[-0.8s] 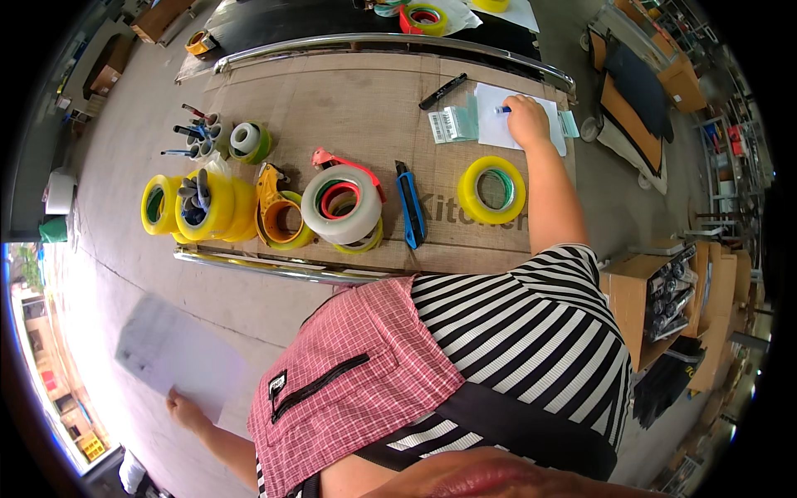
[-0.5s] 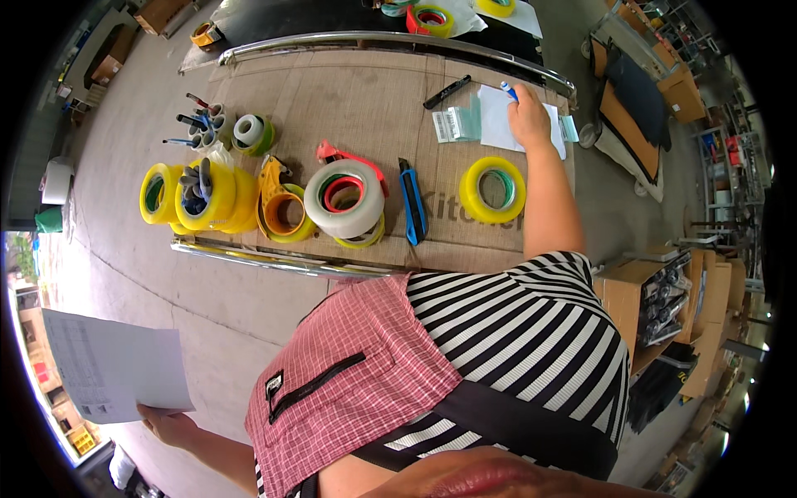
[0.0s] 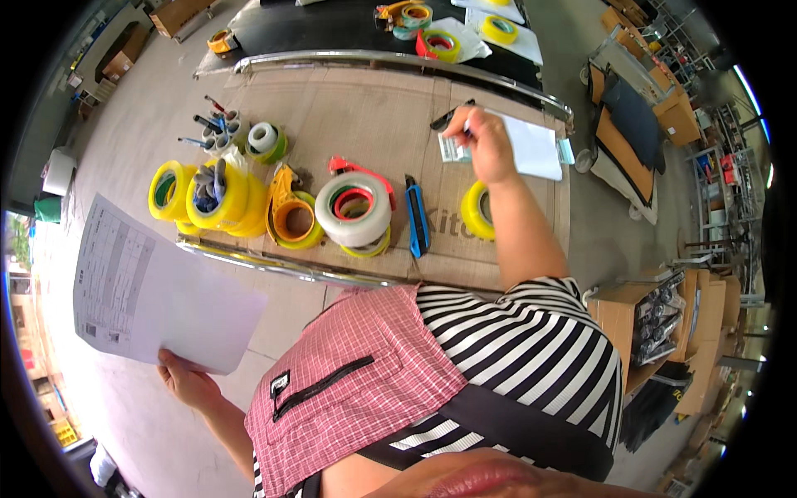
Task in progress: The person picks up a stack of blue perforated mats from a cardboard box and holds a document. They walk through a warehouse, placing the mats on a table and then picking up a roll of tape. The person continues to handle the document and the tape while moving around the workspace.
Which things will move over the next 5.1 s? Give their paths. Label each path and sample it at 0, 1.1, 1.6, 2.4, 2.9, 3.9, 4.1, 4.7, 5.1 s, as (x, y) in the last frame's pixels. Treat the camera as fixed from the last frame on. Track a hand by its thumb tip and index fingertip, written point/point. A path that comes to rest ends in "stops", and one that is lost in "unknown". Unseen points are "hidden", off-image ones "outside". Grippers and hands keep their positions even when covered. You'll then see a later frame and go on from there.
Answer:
white printed paper document: (162, 293) (167, 274) (165, 289) (174, 403) (178, 414) (88, 216) (98, 169) (110, 97) (141, 52)
blue and white pen: (467, 126) (469, 221) (491, 146) (216, 365) (197, 376) (94, 172) (110, 128) (129, 66) (159, 28)
yellow tape roll: (479, 209) (478, 203) (500, 136) (492, 149) (492, 149) (492, 149) (492, 149) hidden hidden
left hand: (160, 354)/(161, 342) (161, 330)/(163, 317) (168, 346)/(171, 336) (204, 441)/(210, 438) (183, 440)/(181, 431) (78, 229)/(79, 222) (87, 172)/(87, 168) (95, 110)/(98, 107) (132, 59)/(140, 59)
right hand: (475, 113)/(452, 138) (468, 231)/(482, 220) (492, 159)/(501, 149) (221, 382)/(221, 370) (199, 390)/(199, 386) (91, 185)/(88, 185) (106, 141)/(103, 140) (126, 73)/(123, 76) (155, 35)/(153, 35)

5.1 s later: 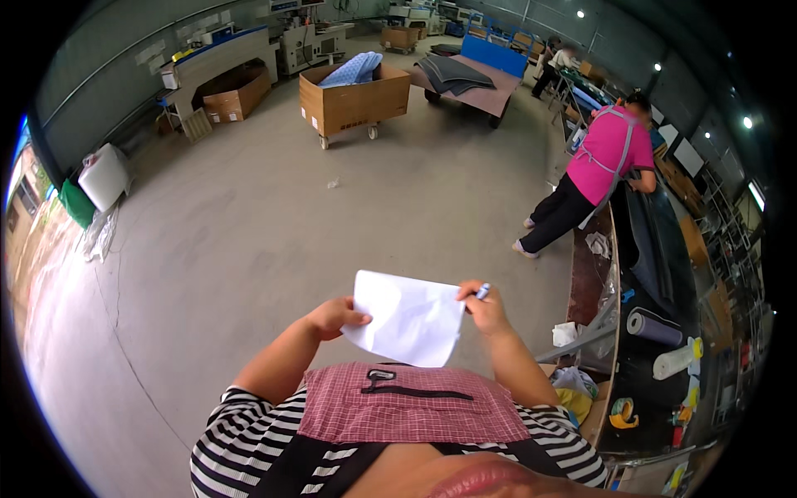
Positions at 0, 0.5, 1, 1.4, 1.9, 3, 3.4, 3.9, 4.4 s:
white printed paper document: (406, 317) (268, 251) (243, 205) (345, 97) (371, 102) (394, 98) (388, 97) (393, 101) (424, 87)
blue and white pen: (482, 291) (429, 199) (390, 146) (409, 142) (409, 81) (446, 75) (446, 78) (453, 92) (490, 119)
wheeled cardboard box of mats: (355, 97) (355, 97) (355, 97) (355, 97) (355, 97) (356, 79) (358, 78) (365, 77) (386, 66)
left hand: (371, 320)/(377, 309) (259, 258)/(254, 261) (249, 205)/(245, 209) (334, 102)/(334, 102) (360, 101)/(359, 102) (387, 98)/(384, 100) (380, 96)/(376, 99) (386, 100)/(383, 101) (419, 87)/(420, 91)
right hand: (463, 299)/(457, 296) (420, 205)/(417, 204) (382, 147)/(381, 149) (400, 141)/(401, 146) (403, 81)/(403, 84) (441, 76)/(440, 79) (440, 79)/(440, 82) (449, 91)/(447, 94) (485, 117)/(483, 120)

